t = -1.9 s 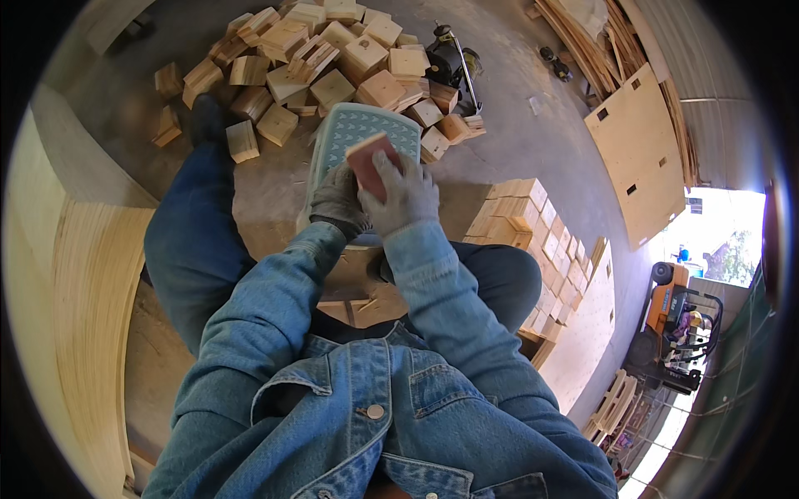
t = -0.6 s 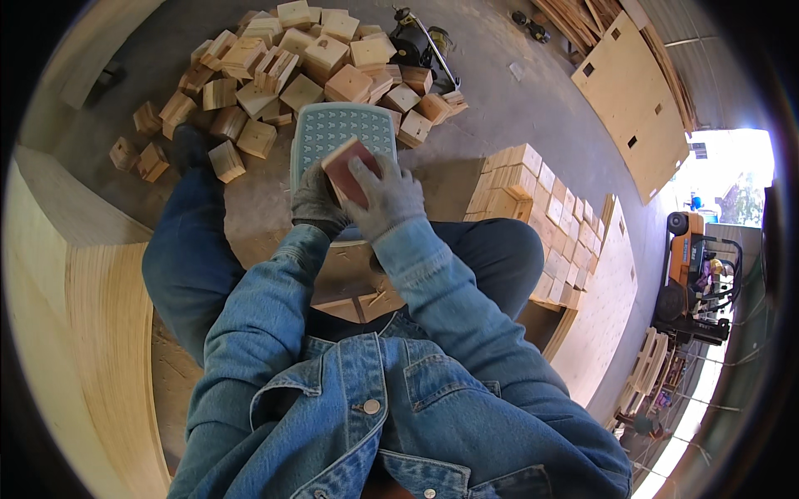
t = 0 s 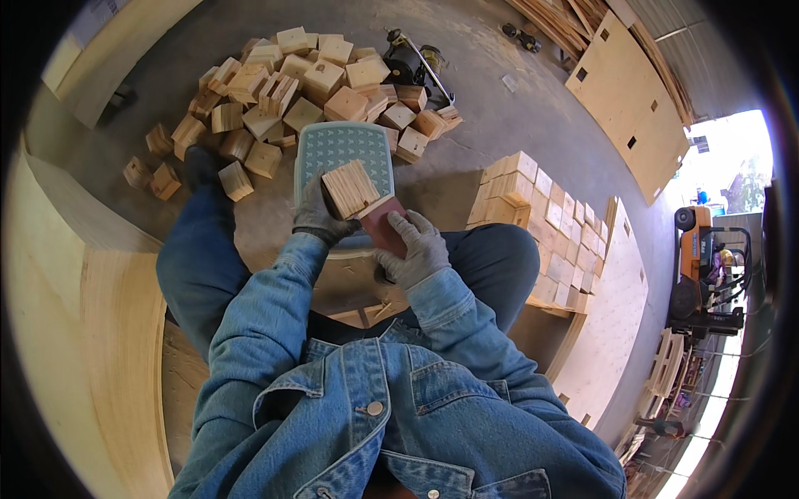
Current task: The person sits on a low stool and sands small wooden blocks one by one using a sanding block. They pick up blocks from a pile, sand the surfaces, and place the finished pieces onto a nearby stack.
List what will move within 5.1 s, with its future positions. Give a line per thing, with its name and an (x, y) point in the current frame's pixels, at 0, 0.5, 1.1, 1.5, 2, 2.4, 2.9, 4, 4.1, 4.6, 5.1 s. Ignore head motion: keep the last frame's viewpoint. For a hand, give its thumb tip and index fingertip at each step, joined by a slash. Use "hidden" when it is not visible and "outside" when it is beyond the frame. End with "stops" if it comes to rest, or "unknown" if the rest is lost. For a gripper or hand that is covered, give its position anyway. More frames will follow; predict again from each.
reddish-brown sanding block: (387, 227) (393, 203) (372, 195) (378, 200) (387, 211) (390, 212) (388, 211) (388, 198) (381, 197) (375, 208) (369, 210)
small layered wooden block: (351, 190) (335, 183) (323, 189) (329, 200) (321, 194) (310, 192) (313, 192) (327, 183) stops
left hand: (362, 220)/(326, 171) (331, 197)/(315, 169) (320, 202)/(303, 174) (327, 224)/(307, 188) (314, 204)/(300, 190) (316, 207)/(295, 172) (321, 207)/(298, 180) (338, 205)/(319, 166) (328, 188)/(323, 164) (327, 187)/(326, 168) (315, 180)/(325, 168)
right hand: (382, 257)/(393, 215) (383, 226)/(403, 197) (366, 213)/(383, 189) (370, 218)/(386, 191) (381, 231)/(392, 206) (384, 233)/(395, 207) (384, 233)/(395, 208) (373, 226)/(397, 192) (368, 230)/(390, 192) (366, 237)/(377, 200) (363, 239)/(368, 203)

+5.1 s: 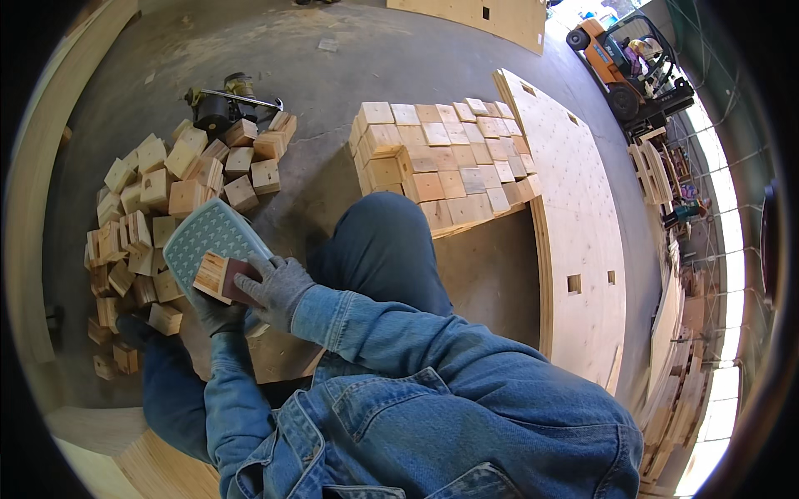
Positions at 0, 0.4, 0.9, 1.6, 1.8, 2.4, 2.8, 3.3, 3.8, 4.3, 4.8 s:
reddish-brown sanding block: (246, 283) (240, 276) (220, 263) (217, 247) (238, 266) (197, 254) (236, 294) (194, 261) (257, 295) (195, 248) (254, 289)
small layered wooden block: (216, 277) (221, 275) (219, 277) (235, 273) (236, 264) (232, 266) (230, 268) (236, 264) (242, 261) (240, 273) (244, 259)
left hand: (202, 283)/(206, 263) (194, 285)/(207, 263) (195, 281)/(206, 261) (244, 267)/(223, 256) (259, 273)/(216, 262) (235, 266)/(223, 253) (210, 276)/(216, 265) (215, 274)/(216, 261) (244, 268)/(230, 260) (251, 274)/(224, 262) (260, 273)/(224, 260)
right hand: (259, 310)/(242, 277) (257, 306)/(240, 272) (234, 291)/(222, 259) (229, 273)/(215, 237) (253, 293)/(233, 256) (208, 278)/(198, 247) (255, 321)/(235, 289) (209, 288)/(194, 255) (276, 322)/(252, 289) (210, 270)/(195, 238) (272, 316)/(248, 281)

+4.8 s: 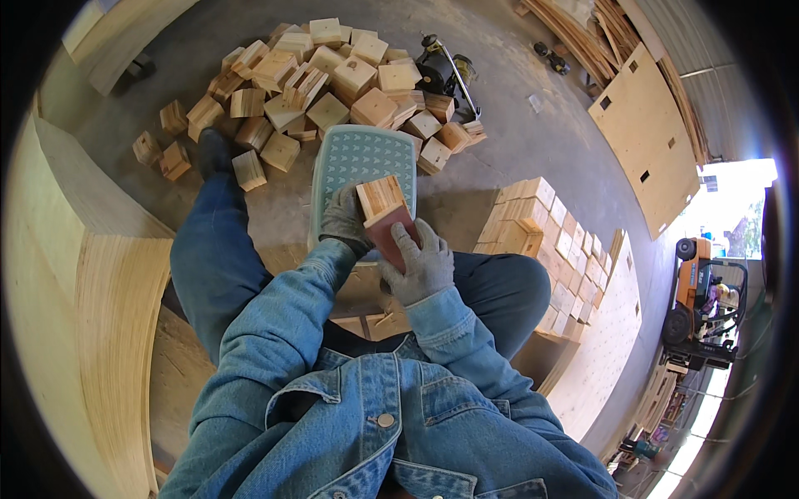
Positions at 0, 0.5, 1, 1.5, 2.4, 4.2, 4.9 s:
reddish-brown sanding block: (395, 237) (395, 163) (399, 205) (390, 190) (396, 186) (412, 216) (408, 182)
small layered wooden block: (382, 201) (380, 208) (362, 205) (346, 196) (344, 196) (383, 204) (385, 207)
left hand: (383, 223)/(365, 185) (386, 222)/(367, 183) (375, 218)/(364, 186) (338, 186)/(347, 175) (359, 212)/(342, 175) (385, 220)/(370, 184) (389, 224)/(371, 185)
right hand: (386, 268)/(397, 227) (382, 187)/(397, 153) (390, 229)/(402, 197) (380, 223)/(395, 186) (385, 215)/(399, 183) (402, 244)/(420, 205) (394, 209)/(408, 172)

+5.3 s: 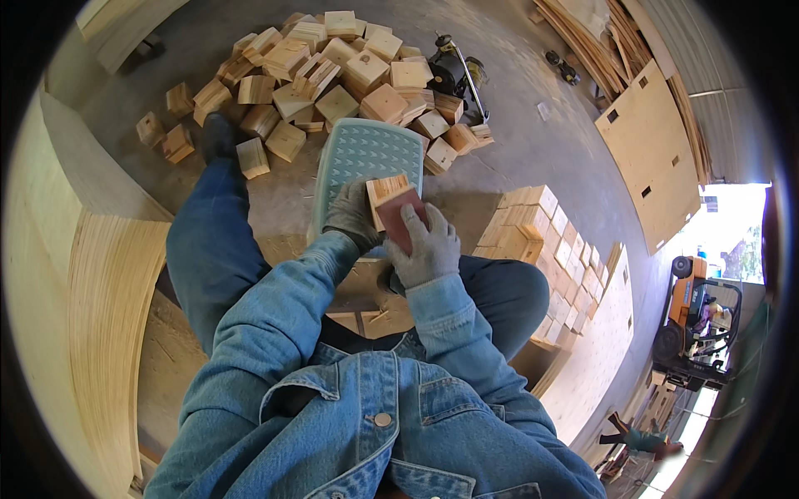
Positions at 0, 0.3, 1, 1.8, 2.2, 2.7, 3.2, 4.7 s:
reddish-brown sanding block: (403, 218) (400, 156) (391, 187) (383, 203) (390, 176) (388, 203) (386, 186) (388, 177)
small layered wooden block: (388, 197) (384, 203) (379, 202) (349, 185) (345, 190) (354, 182) (343, 185) (342, 186)
left hand: (392, 225)/(376, 180) (389, 219)/(372, 180) (389, 223)/(371, 182) (339, 177)/(355, 175) (359, 190)/(354, 167) (338, 173)/(356, 172) (344, 174)/(355, 166) (340, 173)/(352, 164)
right hand: (393, 246)/(407, 207) (389, 182)/(405, 147) (381, 215)/(395, 178) (373, 236)/(386, 203) (377, 197)/(392, 173) (373, 236)/(388, 202) (375, 210)/(390, 183) (375, 197)/(387, 175)

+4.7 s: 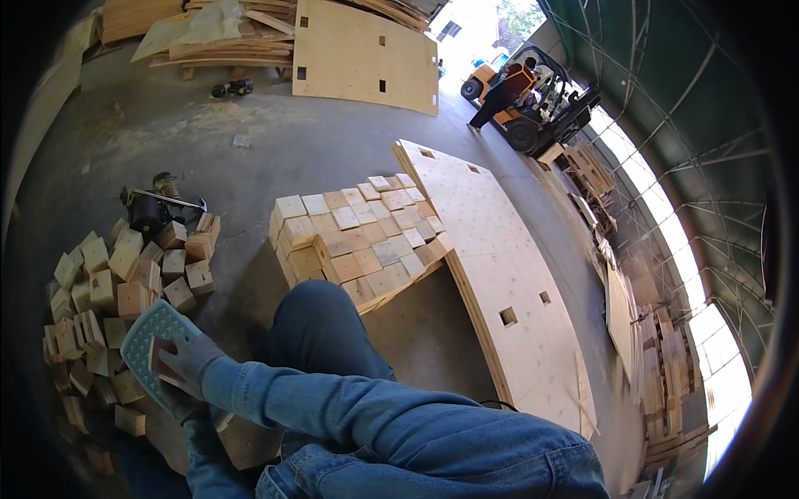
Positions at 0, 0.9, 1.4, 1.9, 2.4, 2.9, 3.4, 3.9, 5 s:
reddish-brown sanding block: (167, 358) (177, 366) (187, 371) (181, 357) (217, 375) (165, 352) (204, 376) (197, 320) (224, 347)
small layered wooden block: (174, 379) (176, 372) (178, 367) (186, 370) (197, 356) (197, 366) (194, 356) (201, 356) (181, 365)
left hand: (162, 375)/(162, 359) (166, 375)/(168, 361) (161, 376)/(167, 360) (208, 370)/(185, 359) (220, 365)/(181, 353) (211, 363)/(180, 352) (208, 363)/(184, 352) (218, 371)/(179, 354) (207, 385)/(165, 367)
right hand: (175, 378)/(167, 356) (192, 389)/(179, 362) (202, 397)/(184, 366) (195, 376)/(178, 349) (234, 396)/(208, 365) (184, 377)/(164, 343) (223, 397)/(197, 368) (197, 340)/(191, 306) (227, 365)/(222, 332)

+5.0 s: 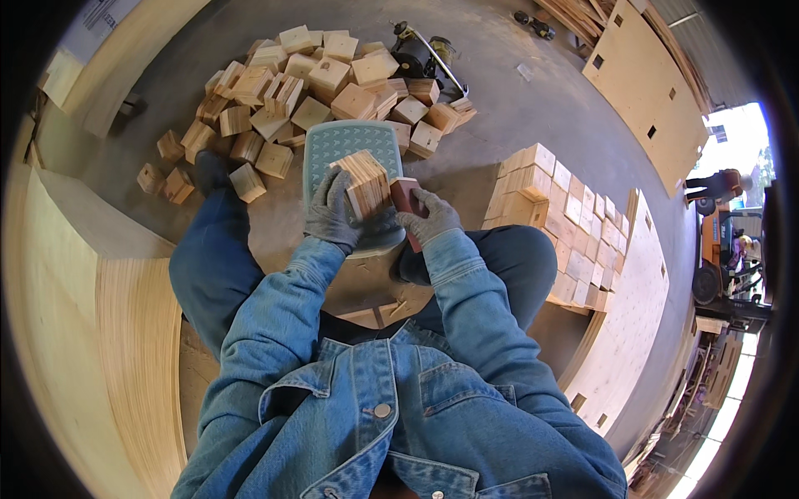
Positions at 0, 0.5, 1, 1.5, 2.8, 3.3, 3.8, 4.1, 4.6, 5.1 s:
left hand: (363, 219)/(346, 174) (365, 221)/(337, 172) (354, 206)/(345, 177) (343, 206)/(341, 199) (311, 190)/(307, 189) (356, 271)/(354, 254) (369, 219)/(363, 199) (370, 215)/(366, 205) (366, 207)/(362, 202) (324, 188)/(313, 170)

